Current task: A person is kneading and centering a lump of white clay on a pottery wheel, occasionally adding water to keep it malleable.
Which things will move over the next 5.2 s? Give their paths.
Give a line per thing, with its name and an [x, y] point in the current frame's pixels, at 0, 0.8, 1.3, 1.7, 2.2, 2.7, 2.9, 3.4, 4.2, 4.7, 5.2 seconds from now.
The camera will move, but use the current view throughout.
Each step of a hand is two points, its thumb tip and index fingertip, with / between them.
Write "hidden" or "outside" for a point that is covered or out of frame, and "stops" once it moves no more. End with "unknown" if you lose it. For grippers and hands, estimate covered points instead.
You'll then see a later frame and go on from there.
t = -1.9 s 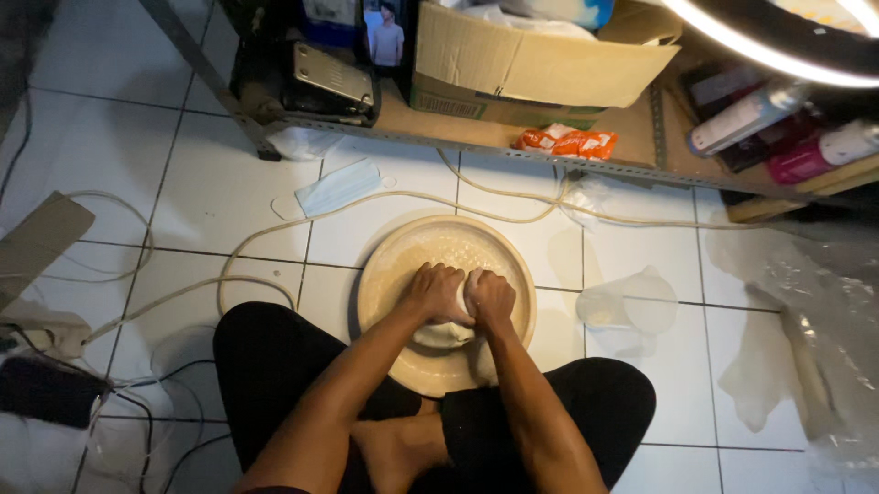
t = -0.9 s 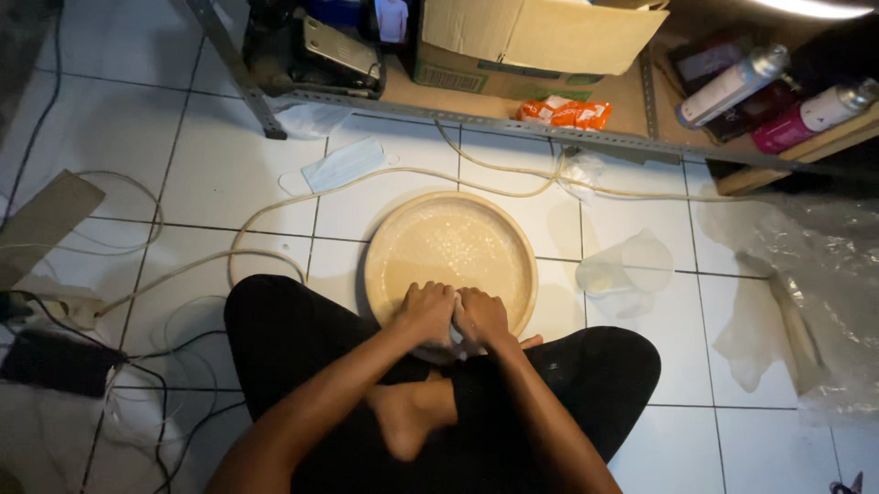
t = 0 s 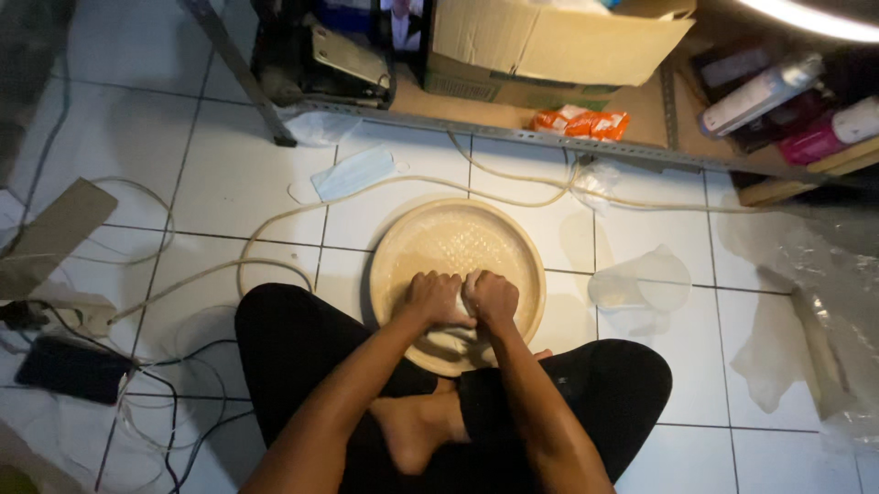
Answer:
white lump of clay: [456, 321] [473, 349] [473, 309] [459, 297] [448, 286] [450, 304] [460, 311] [471, 299] [463, 314] [457, 343] [466, 343]
left hand: [480, 327]/[454, 288] [465, 350]/[461, 352] [447, 319]/[465, 287] [437, 307]/[456, 280] [426, 304]/[440, 275] [457, 258]/[466, 249] [481, 276]/[469, 289] [481, 250]/[467, 280] [463, 281]/[457, 278] [476, 300]/[463, 302] [477, 314]/[464, 308]
right hand: [473, 280]/[479, 290] [479, 312]/[487, 330] [495, 270]/[508, 284] [456, 242]/[475, 274] [452, 267]/[454, 269] [467, 274]/[472, 273] [464, 291]/[470, 279] [477, 269]/[483, 280] [477, 277]/[480, 272] [474, 307]/[479, 306] [467, 314]/[473, 305]

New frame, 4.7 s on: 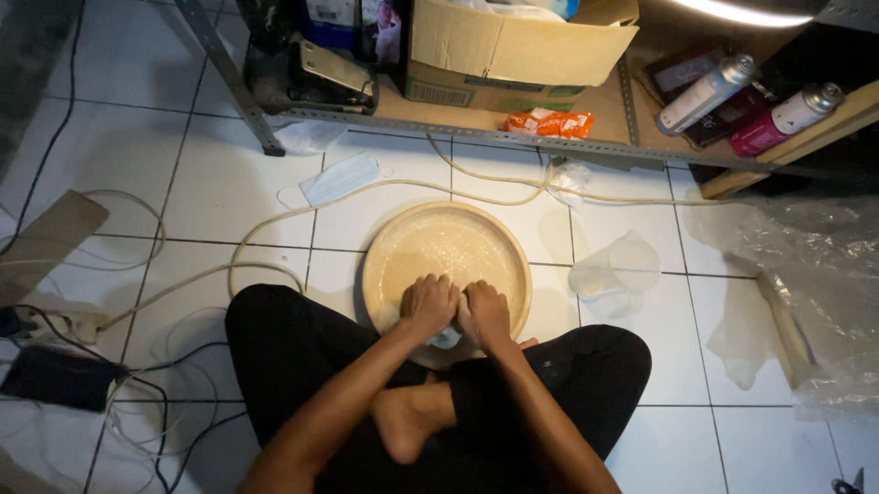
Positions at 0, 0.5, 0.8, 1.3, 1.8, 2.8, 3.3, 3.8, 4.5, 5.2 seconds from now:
white lump of clay: [446, 331] [456, 331] [455, 310] [451, 307] [466, 312] [443, 311] [434, 299] [442, 302] [445, 316] [452, 331]
left hand: [463, 287]/[451, 291] [465, 301]/[452, 297] [469, 270]/[447, 284] [455, 259]/[444, 278] [474, 275]/[453, 276] [466, 262]/[456, 261] [426, 237]/[443, 249] [440, 276]/[424, 267] [444, 277]/[432, 285] [462, 292]/[464, 293]
right hand: [461, 295]/[466, 296] [455, 304]/[460, 296] [463, 264]/[464, 292] [471, 257]/[470, 279] [484, 313]/[493, 286] [464, 280]/[473, 292] [441, 267]/[460, 263] [460, 256]/[465, 266] [455, 261]/[462, 267] [458, 315]/[465, 305]

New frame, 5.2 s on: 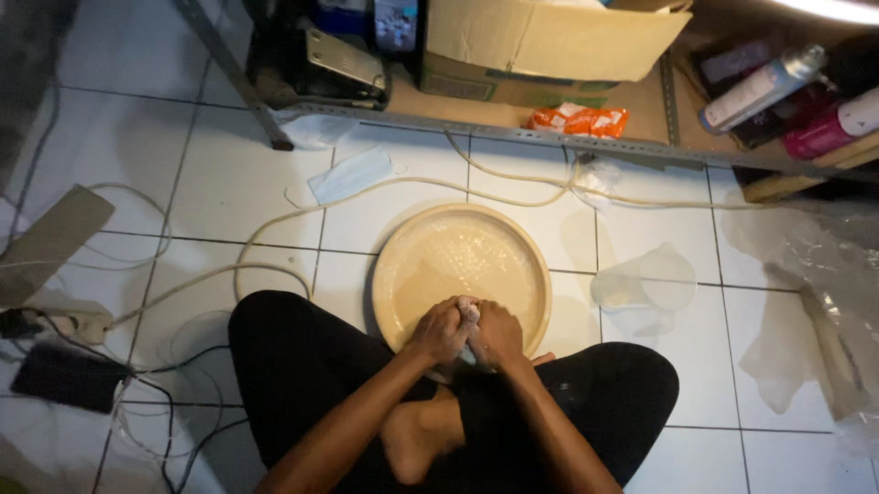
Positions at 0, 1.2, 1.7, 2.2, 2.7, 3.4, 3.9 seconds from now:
white lump of clay: [463, 346] [456, 354] [470, 339] [470, 332] [473, 300] [464, 321] [472, 292]
left hand: [475, 307]/[477, 306] [469, 340]/[456, 317] [475, 344]/[473, 314] [470, 335]/[453, 310] [469, 298]/[444, 288] [479, 281]/[473, 292] [480, 247]/[472, 262]
right hand: [471, 327]/[479, 315] [471, 322]/[473, 309] [491, 295]/[492, 274] [501, 262]/[489, 302] [494, 264]/[501, 274] [479, 282]/[472, 304] [485, 244]/[479, 271]

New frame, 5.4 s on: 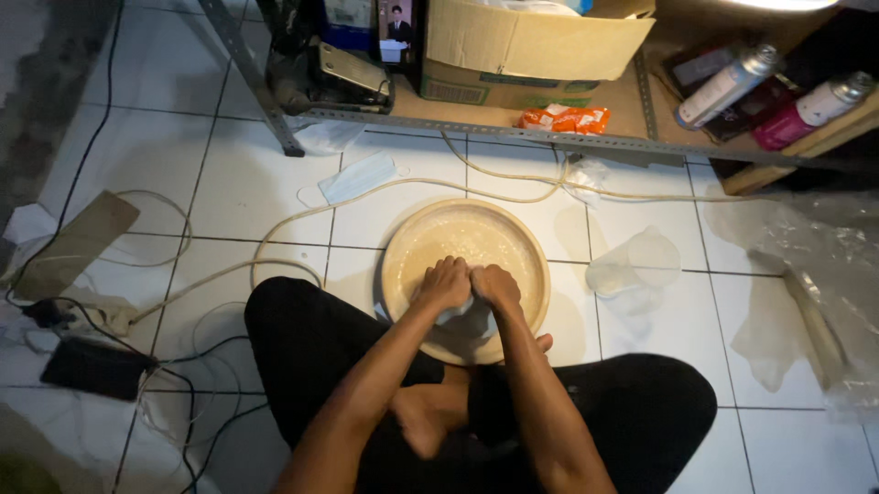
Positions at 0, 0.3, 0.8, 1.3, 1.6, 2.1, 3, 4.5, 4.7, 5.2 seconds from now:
white lump of clay: [464, 310] [463, 328] [462, 306] [457, 309] [456, 328] [454, 335] [455, 315] [453, 322] [450, 323] [439, 317]
left hand: [465, 275]/[463, 274] [469, 294]/[469, 283] [471, 270]/[460, 278] [467, 265]/[461, 268] [470, 288]/[467, 286] [460, 297]/[460, 296] [475, 268]/[462, 283] [465, 281]/[451, 275] [440, 311]/[448, 279] [414, 305]/[421, 288]
right hand: [473, 268]/[483, 278] [473, 294]/[481, 292] [479, 260]/[481, 285] [482, 261]/[485, 282] [474, 282]/[482, 283] [470, 302]/[480, 303] [472, 276]/[479, 285] [459, 320]/[476, 302] [454, 329]/[457, 300] [453, 282]/[467, 284]

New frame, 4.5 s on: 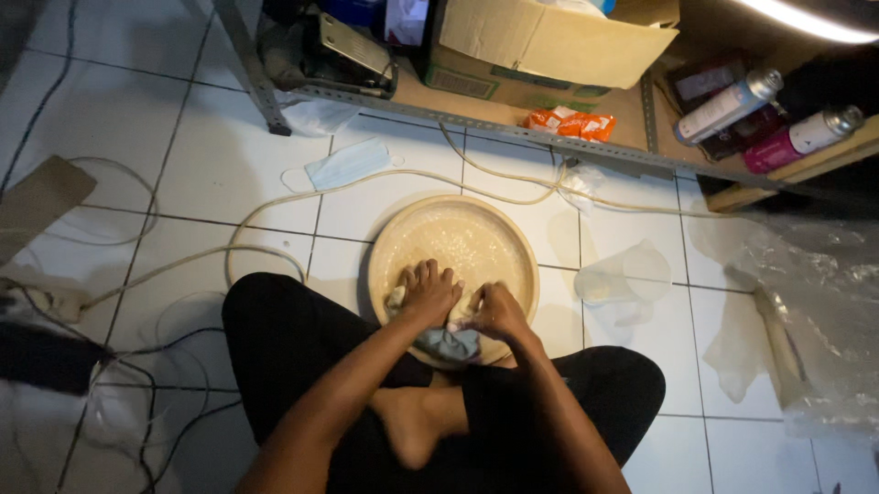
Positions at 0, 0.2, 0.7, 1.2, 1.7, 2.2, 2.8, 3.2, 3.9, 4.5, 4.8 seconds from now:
white lump of clay: [446, 328] [442, 329] [433, 323] [441, 311] [454, 339] [457, 336] [452, 337] [449, 345] [465, 330] [456, 337] [455, 332]
left hand: [459, 286]/[445, 278] [430, 315]/[439, 281] [408, 308]/[415, 291] [450, 323]/[449, 326] [482, 299]/[467, 276] [487, 294]/[472, 271] [473, 282]/[463, 287] [476, 305]/[454, 308] [469, 338]/[462, 306] [462, 343]/[461, 275] [473, 338]/[456, 296]
right hand: [455, 329]/[473, 310] [449, 338]/[453, 306] [449, 287]/[461, 289] [468, 275]/[471, 288] [465, 283]/[468, 293] [473, 282]/[462, 280] [471, 280]/[461, 284] [466, 300]/[466, 297] [499, 260]/[479, 285] [458, 282]/[455, 296] [453, 286]/[462, 304]

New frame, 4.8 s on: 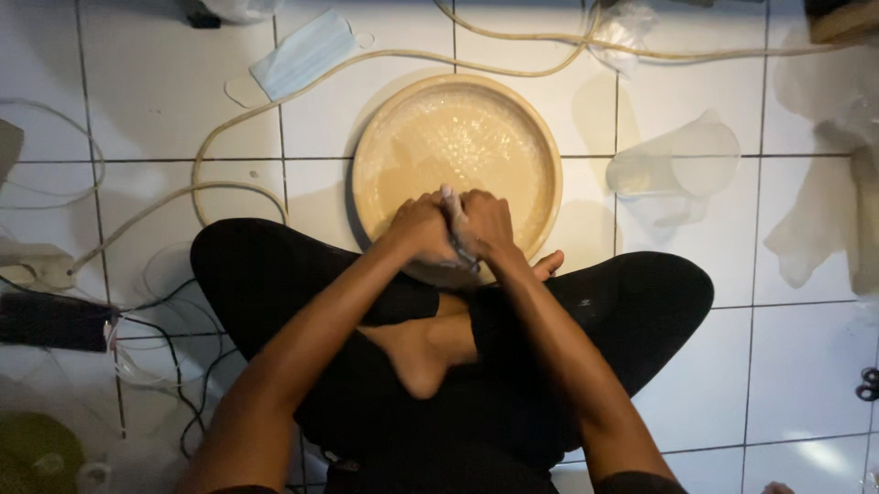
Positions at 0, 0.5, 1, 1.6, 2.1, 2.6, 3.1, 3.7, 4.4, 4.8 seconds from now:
white lump of clay: [453, 255] [447, 219] [450, 261] [454, 264] [445, 251] [450, 252] [459, 245] [438, 246] [430, 227] [447, 233]
left hand: [473, 263]/[453, 210] [486, 222]/[457, 171] [478, 274]/[456, 204] [464, 279]/[455, 225] [487, 261]/[460, 210] [484, 277]/[449, 217] [463, 238]/[446, 211] [444, 216]/[432, 199] [425, 227]/[408, 213] [449, 221]/[439, 222]
right hand: [445, 204]/[460, 220] [462, 140]/[464, 181] [458, 198]/[470, 208] [457, 226]/[470, 232] [469, 189]/[481, 219] [487, 206]/[504, 194] [490, 254]/[504, 232] [472, 197]/[481, 213] [456, 177]/[464, 182] [471, 188]/[477, 186]

